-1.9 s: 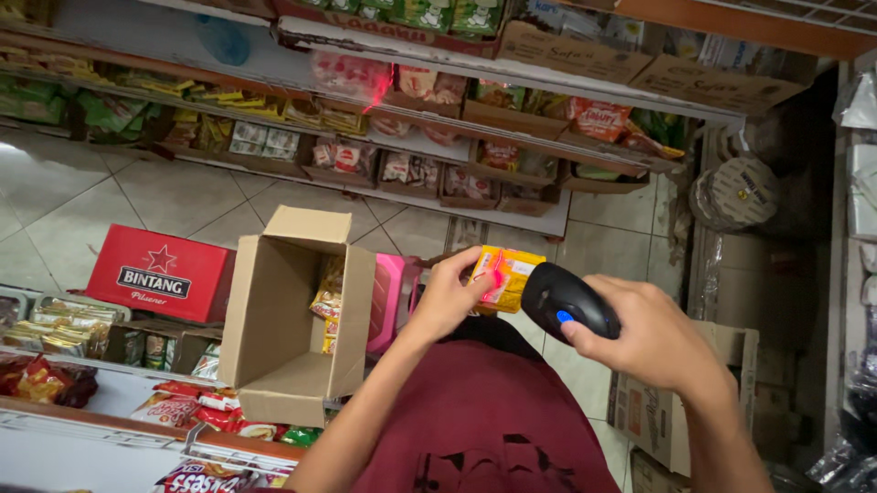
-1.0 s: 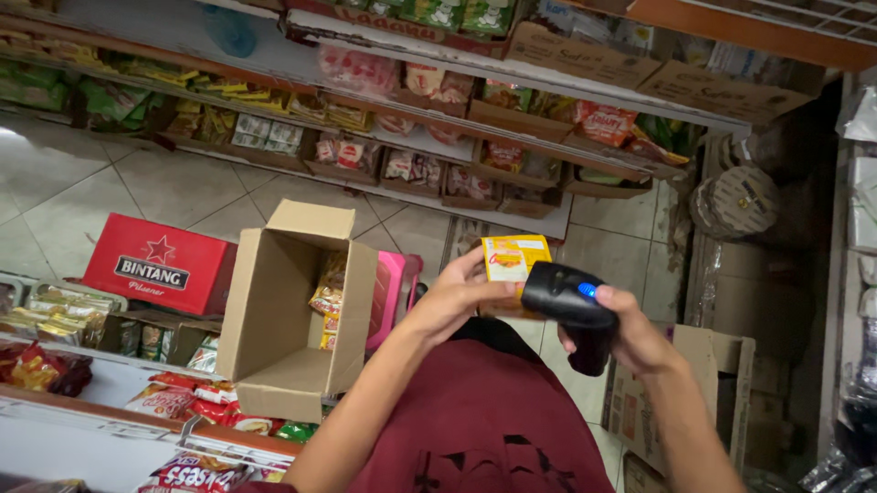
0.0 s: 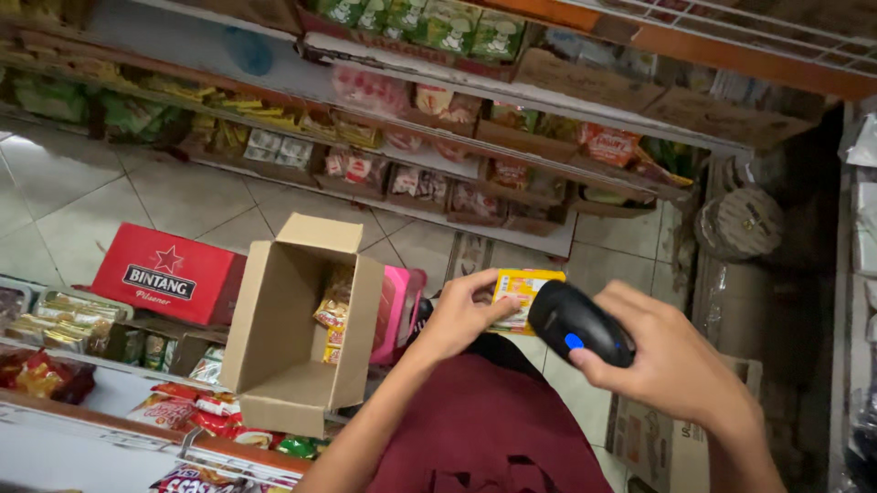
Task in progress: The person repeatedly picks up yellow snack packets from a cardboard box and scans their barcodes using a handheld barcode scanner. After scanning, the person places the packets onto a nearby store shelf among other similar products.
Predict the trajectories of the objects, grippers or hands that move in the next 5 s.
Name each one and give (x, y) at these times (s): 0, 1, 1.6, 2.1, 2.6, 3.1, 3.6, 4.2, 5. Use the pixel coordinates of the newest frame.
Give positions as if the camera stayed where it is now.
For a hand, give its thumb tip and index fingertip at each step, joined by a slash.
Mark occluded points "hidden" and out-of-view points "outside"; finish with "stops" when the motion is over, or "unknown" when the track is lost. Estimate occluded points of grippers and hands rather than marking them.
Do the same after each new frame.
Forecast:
black handheld barcode scanner: (577, 323) (593, 302) (587, 305) (593, 289) (621, 271) (802, 242) (606, 292) (637, 239) (609, 208)
yellow Masako sachet strip: (522, 297) (525, 294) (519, 283) (521, 284) (527, 233) (631, 221) (581, 241) (565, 211) (532, 229)
left hand: (515, 300)/(516, 279) (519, 289)/(521, 271) (514, 291)/(512, 266) (508, 291)/(509, 265) (484, 202)/(509, 218) (511, 227)/(511, 238) (583, 219)/(592, 213) (557, 196)/(558, 199) (532, 250)/(528, 228)
right hand: (575, 356)/(588, 319) (603, 314)/(599, 308) (598, 336)/(595, 309) (587, 310)/(553, 286) (665, 276)/(603, 227) outside/(839, 224) (617, 262)/(601, 264) (611, 244)/(612, 219) (571, 224)/(580, 211)

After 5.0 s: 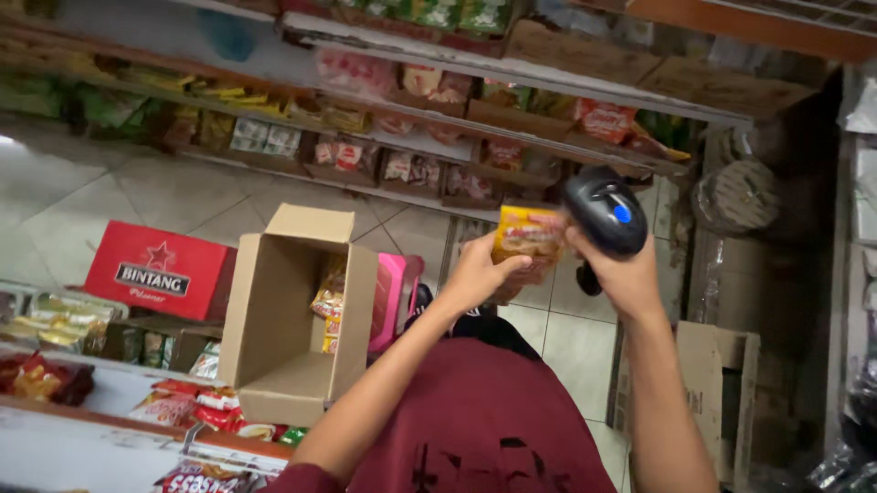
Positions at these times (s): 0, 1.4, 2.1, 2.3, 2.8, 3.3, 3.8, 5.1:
black handheld barcode scanner: (604, 215) (621, 221) (534, 333) (583, 256) (570, 188) (508, 43) (474, 16) (434, 187)
yellow Masako sachet strip: (529, 237) (548, 205) (533, 254) (531, 272) (503, 225) (434, 89) outside outside
left hand: (529, 259)/(524, 237) (521, 247)/(513, 214) (518, 233)/(519, 211) (527, 257)/(492, 209) (494, 206)/(476, 160) (424, 103)/(410, 40) outside (272, 28)/(254, 3)
right hand: (568, 231)/(576, 219) (582, 218)/(580, 206) (582, 267)/(544, 253) (570, 264)/(536, 252) (522, 204)/(512, 186) (456, 53)/(444, 43) (452, 7)/(447, 1) (413, 208)/(411, 192)

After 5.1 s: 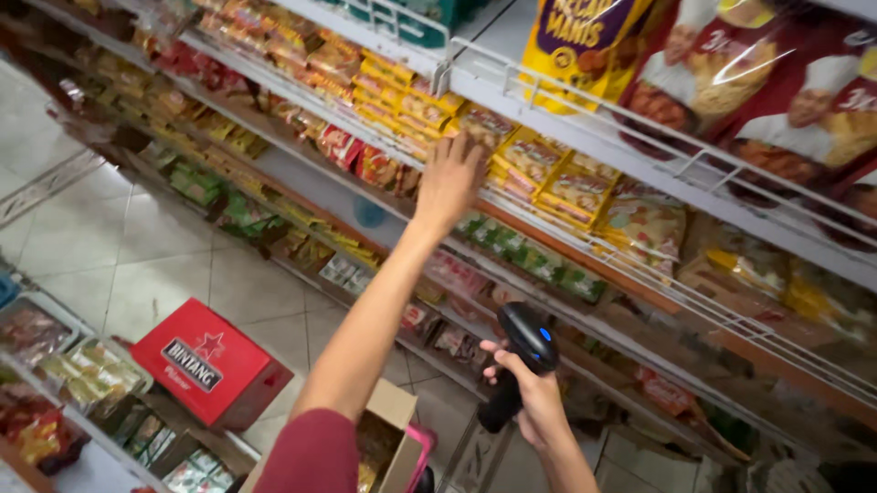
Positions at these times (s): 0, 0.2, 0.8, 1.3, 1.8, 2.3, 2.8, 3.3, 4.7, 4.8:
black handheld barcode scanner: (525, 346) (471, 348) (394, 387) (409, 382) (397, 365) (454, 340) (579, 377) (632, 451) outside outside
yellow Masako sachet strip: (345, 369) (345, 369) (345, 369) (337, 395) (313, 382) (351, 360) (498, 419) (575, 452) outside outside
left hand: (482, 168)/(483, 148) (442, 247)/(445, 236) (365, 426)/(367, 424) (362, 393)/(364, 389) (343, 396)/(335, 369) (370, 402)/(368, 350) (470, 445)/(481, 390) (509, 421)/(515, 412) outside/(618, 484) (625, 487)/(626, 475)
right hand: (500, 353)/(501, 336) (453, 372)/(451, 350) (397, 413)/(396, 392) (401, 408)/(401, 399) (384, 390)/(388, 382) (430, 357)/(437, 343) (535, 414)/(545, 374) (580, 465)/(598, 442) outside outside

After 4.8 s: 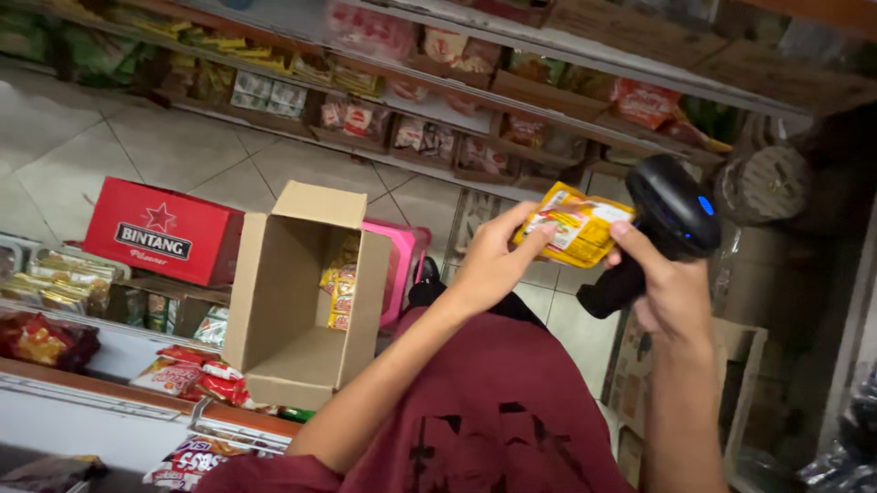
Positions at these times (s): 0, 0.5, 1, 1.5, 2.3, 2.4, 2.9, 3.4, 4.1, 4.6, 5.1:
black handheld barcode scanner: (666, 216) (643, 218) (647, 203) (649, 250) (603, 292) (603, 293) (564, 221) (605, 178) (652, 132) (629, 201) (611, 242)
yellow Masako sachet strip: (573, 226) (561, 247) (559, 233) (544, 236) (542, 251) (542, 253) (516, 180) (552, 140) (563, 143) (541, 155) (530, 210)
left hand: (552, 227)/(557, 218) (550, 229)/(551, 227) (534, 222)/(536, 217) (520, 237)/(511, 192) (524, 254)/(525, 215) (524, 255)/(523, 215) (507, 207)/(483, 147) (518, 194)/(519, 177) (540, 179)/(538, 136) (523, 189)/(517, 141) (524, 213)/(517, 177)
right hand: (615, 231)/(628, 212) (589, 248)/(604, 217) (586, 241)/(606, 209) (698, 248)/(624, 246) (611, 320)/(616, 289) (613, 319)/(619, 290) (612, 205)/(542, 217) (671, 155)/(582, 169) (729, 85)/(606, 94) (652, 210)/(640, 216) (619, 266)/(626, 244)

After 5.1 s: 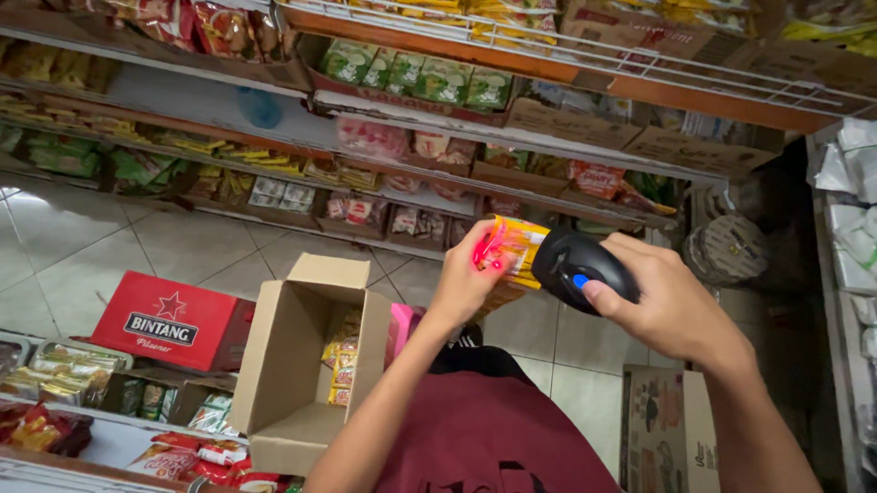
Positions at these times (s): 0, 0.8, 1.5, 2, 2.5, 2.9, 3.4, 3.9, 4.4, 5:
black handheld barcode scanner: (582, 271) (573, 296) (632, 263) (580, 311) (571, 325) (573, 316) (585, 309) (603, 271) (593, 315) (576, 320)
yellow Masako sachet strip: (515, 253) (512, 253) (528, 285) (520, 292) (517, 293) (516, 287) (519, 281) (518, 288) stops
left hand: (512, 257)/(503, 227) (505, 256)/(499, 232) (519, 285)/(523, 268) (518, 288)/(515, 274) (510, 289)/(508, 272) (510, 292)/(513, 267) (509, 285)/(517, 265) (506, 282)/(508, 269) (504, 288)/(505, 272) (508, 290)/(505, 277)
right hand: (590, 290)/(598, 273) (582, 316)/(577, 289) (637, 274)/(610, 274) (573, 330)/(592, 313) (567, 351)/(589, 321) (594, 307)/(568, 311) (565, 337)/(547, 300) (577, 299)/(580, 279) (581, 352)/(593, 329) (570, 335)/(590, 330)

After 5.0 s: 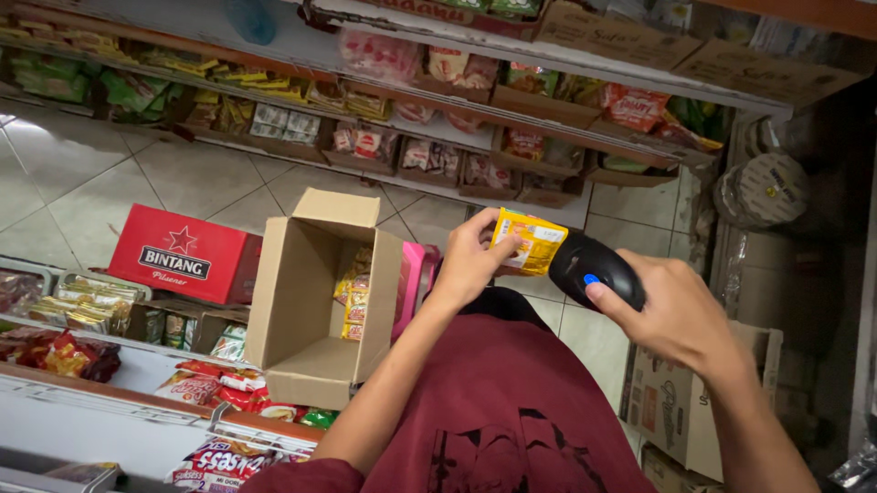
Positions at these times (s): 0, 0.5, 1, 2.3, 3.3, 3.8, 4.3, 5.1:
black handheld barcode scanner: (595, 273) (581, 282) (587, 267) (586, 281) (624, 246) (598, 289) (587, 269) (604, 254)
left hand: (520, 238)/(517, 223) (518, 246)/(518, 228) (512, 216)/(521, 204) (516, 238)/(514, 215) (529, 255)/(533, 236) (514, 252)/(511, 235) (513, 244)/(519, 226) (524, 257)/(523, 233)
right hand: (588, 290)/(608, 283) (580, 305)/(596, 283) (623, 238)/(565, 258) (586, 312)/(607, 275) (672, 219)/(606, 247) (595, 315)/(612, 282) (610, 271)/(580, 255) (621, 261)/(606, 263)

